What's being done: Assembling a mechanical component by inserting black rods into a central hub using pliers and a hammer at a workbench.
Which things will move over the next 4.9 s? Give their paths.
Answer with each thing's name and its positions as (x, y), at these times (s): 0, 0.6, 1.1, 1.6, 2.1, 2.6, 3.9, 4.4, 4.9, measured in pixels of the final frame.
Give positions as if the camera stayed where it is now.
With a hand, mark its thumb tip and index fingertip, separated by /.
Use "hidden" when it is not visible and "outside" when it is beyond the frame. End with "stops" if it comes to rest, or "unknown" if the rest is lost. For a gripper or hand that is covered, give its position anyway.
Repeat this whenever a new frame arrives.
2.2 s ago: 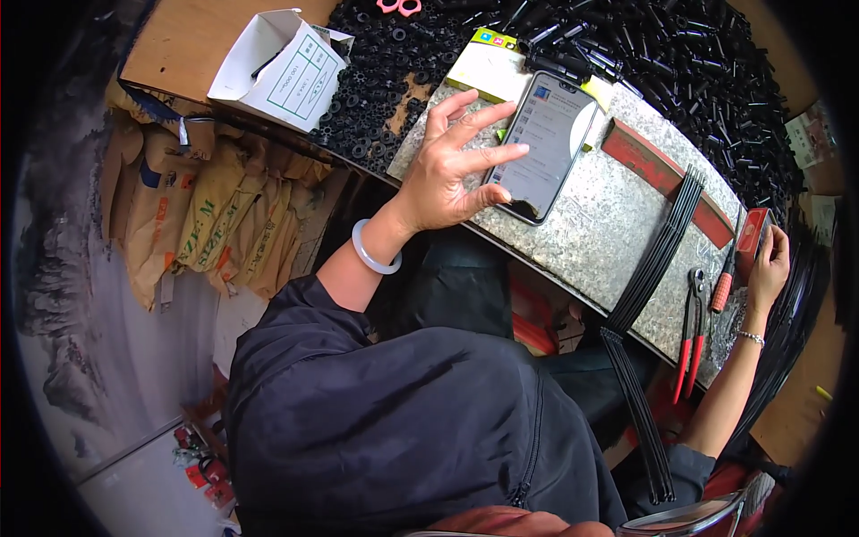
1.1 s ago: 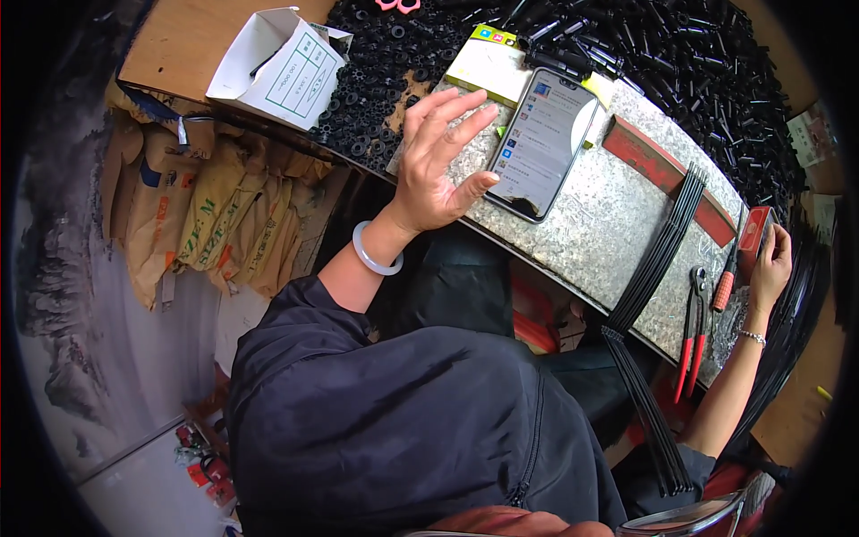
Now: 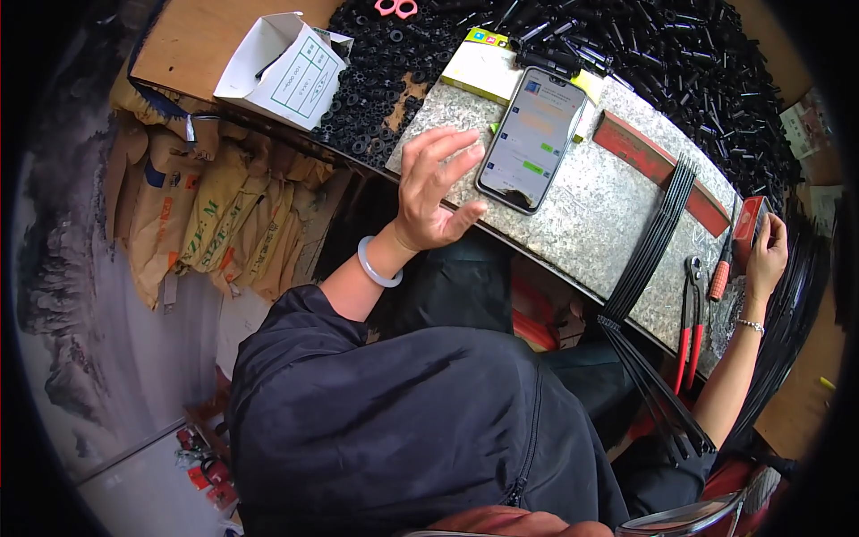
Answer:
thin silver wire pin: hidden hidden (693, 175) (693, 176) (691, 175) (688, 173) (686, 164) stops
left hand: (495, 211)/(485, 152) (598, 329)/(653, 328) (601, 323)/(642, 335) stops
right hand: (766, 217)/(766, 214) (717, 189)/(720, 190) (701, 169)/(702, 174) (701, 171)/(700, 178) (698, 169)/(697, 175) (697, 169)/(696, 174) (697, 164)/(692, 157) (695, 161)/(689, 153) (694, 159)/(687, 150)

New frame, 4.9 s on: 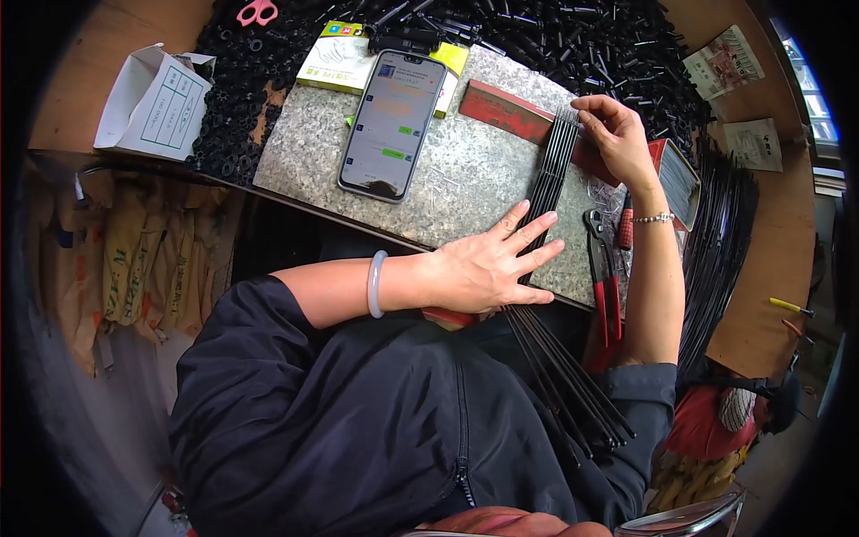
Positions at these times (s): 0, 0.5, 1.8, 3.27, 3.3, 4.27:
bundle of black metal umbrella ribs: (526, 258) (523, 258) (568, 317) (562, 301) (560, 300) (546, 275)
thin silver wire pin: hidden hidden (615, 415) (602, 417) (602, 416) (576, 363)
left hand: (511, 296)/(556, 295) (507, 298)/(554, 298) (564, 397)/(615, 369) (553, 392)/(582, 368) (553, 391)/(582, 367) (543, 393)/(596, 350)
right hand: (581, 112)/(573, 105) (643, 122)/(646, 119) (631, 412)/(641, 421) (623, 410)/(628, 422) (620, 410)/(626, 421) (573, 466)/(661, 403)

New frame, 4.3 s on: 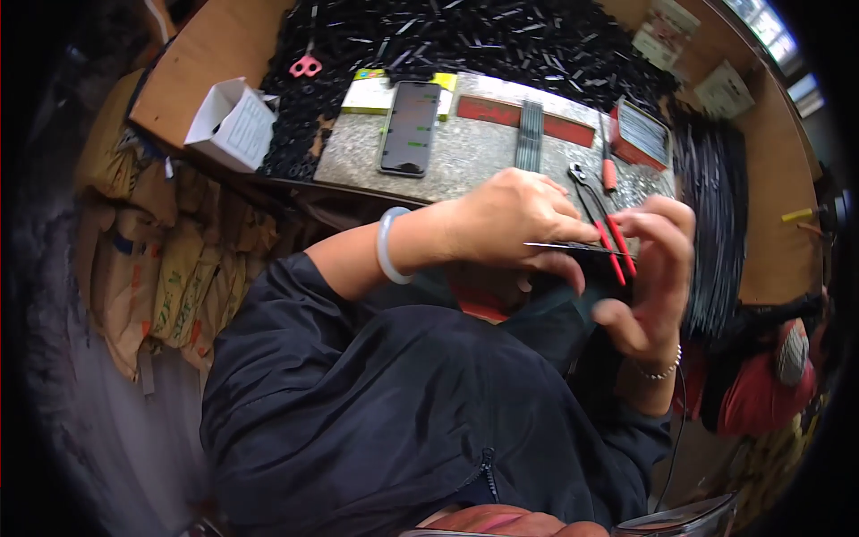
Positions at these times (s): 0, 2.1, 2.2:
left hand: (559, 287)/(589, 233) (513, 305)/(539, 274) (536, 314)/(572, 277)
right hand: (593, 311)/(639, 218) (514, 279)/(528, 245) (516, 275)/(526, 244)

